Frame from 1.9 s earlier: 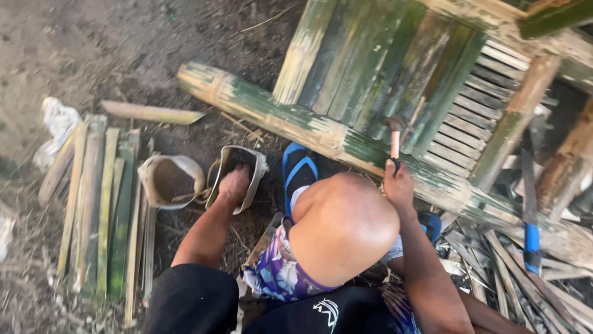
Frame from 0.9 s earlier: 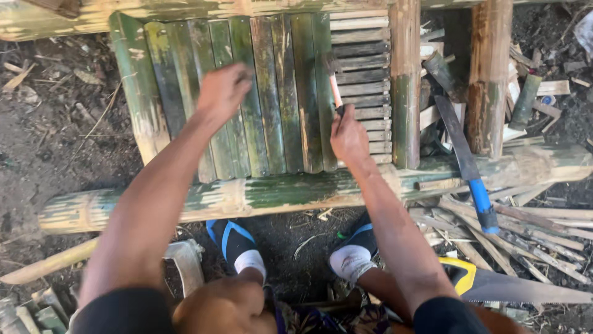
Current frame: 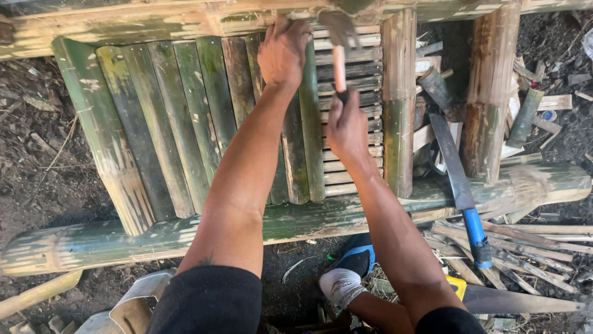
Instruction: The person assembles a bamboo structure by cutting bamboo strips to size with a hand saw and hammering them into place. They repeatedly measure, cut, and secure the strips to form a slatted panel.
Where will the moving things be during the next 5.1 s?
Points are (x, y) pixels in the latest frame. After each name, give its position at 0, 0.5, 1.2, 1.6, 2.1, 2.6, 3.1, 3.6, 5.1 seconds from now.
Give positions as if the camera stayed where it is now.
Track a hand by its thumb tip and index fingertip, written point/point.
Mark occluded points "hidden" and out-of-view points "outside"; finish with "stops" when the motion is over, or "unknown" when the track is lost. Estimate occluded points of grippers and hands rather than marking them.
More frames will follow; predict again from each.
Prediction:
claw hammer: (339, 67) (356, 66) (352, 68) (356, 67) (293, 161) (224, 177) (206, 209) stops
green bamboo strip: outside outside outside outside outside outside outside outside (230, 171)
left hand: (310, 37)/(307, 30) (302, 89)/(299, 61) (314, 130)/(298, 80) (313, 125)/(297, 74) (202, 205)/(198, 185) outside outside outside (261, 242)/(291, 220)
right hand: (337, 96)/(340, 92) (351, 103)/(354, 100) (342, 103)/(347, 99) (340, 96)/(347, 86) (293, 199)/(305, 183) (234, 225)/(235, 197) (204, 255)/(192, 241) (209, 256)/(205, 243) (345, 241)/(348, 231)

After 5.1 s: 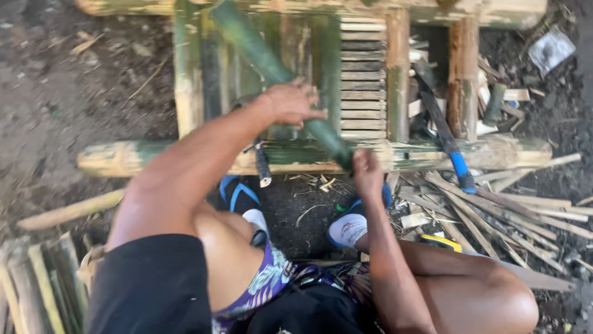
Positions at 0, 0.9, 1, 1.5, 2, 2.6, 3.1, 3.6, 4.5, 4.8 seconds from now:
green bamboo strip: (283, 83) (352, 90) (353, 92) (354, 97) (354, 97) (374, 95) (382, 127) (384, 169) (396, 172) (407, 182)
machete with blue handle: (447, 139) (447, 139) (447, 139) (447, 139) (447, 139) (447, 139) (448, 140) (424, 151) (432, 142) (431, 144)
left hand: (300, 130)/(322, 119) (343, 109)/(362, 114) (340, 107)/(362, 114) (337, 136)/(362, 128) (340, 141)/(364, 127) (360, 138)/(384, 120) (412, 137)/(394, 123) (422, 171)/(401, 159) (364, 195)/(367, 168) (383, 200)/(381, 185)
right hand: (359, 154)/(361, 150) (355, 162)/(364, 151) (355, 162)/(362, 151) (356, 162)/(365, 153) (355, 162)/(364, 153) (386, 163)/(390, 148) (459, 169)/(461, 176) (427, 191)/(437, 181) (429, 184)/(440, 178) (432, 177)/(442, 176)

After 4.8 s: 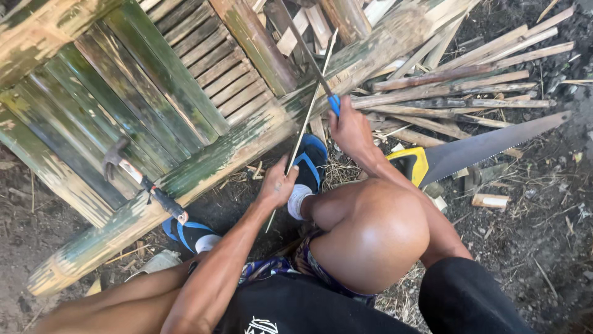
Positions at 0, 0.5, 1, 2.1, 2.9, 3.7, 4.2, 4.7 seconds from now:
claw hammer: (143, 181) (143, 181) (143, 181) (143, 181) (143, 181) (138, 174) (209, 142) (276, 128)
green bamboo strip: (301, 135) (319, 87) (324, 81) (190, 66) (197, 73) (190, 78) stops
machete with blue handle: (315, 67) (350, 51) (335, 68) (327, 28) stops
left hand: (295, 163)/(290, 145) (297, 160)/(290, 134) (303, 160)/(300, 139) (148, 158)/(142, 131) (107, 177)/(102, 163) (168, 275)/(173, 274) (99, 265)/(95, 264) (222, 115)/(224, 109)
right hand: (331, 107)/(342, 99) (353, 98)/(367, 86) (342, 99)/(355, 84) (214, 90)/(206, 60) (216, 100)/(208, 62) (143, 190)/(136, 161) (219, 165)/(216, 150) (273, 151)/(276, 149)

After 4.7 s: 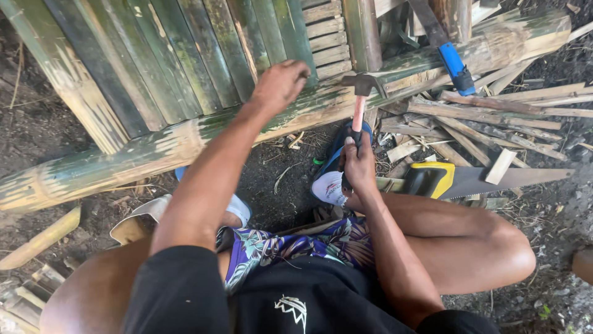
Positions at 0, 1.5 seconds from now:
claw hammer: (359, 116) (345, 116)
left hand: (304, 82)/(307, 77) (301, 83)/(313, 45)
right hand: (348, 138)/(349, 137) (341, 135)/(350, 113)

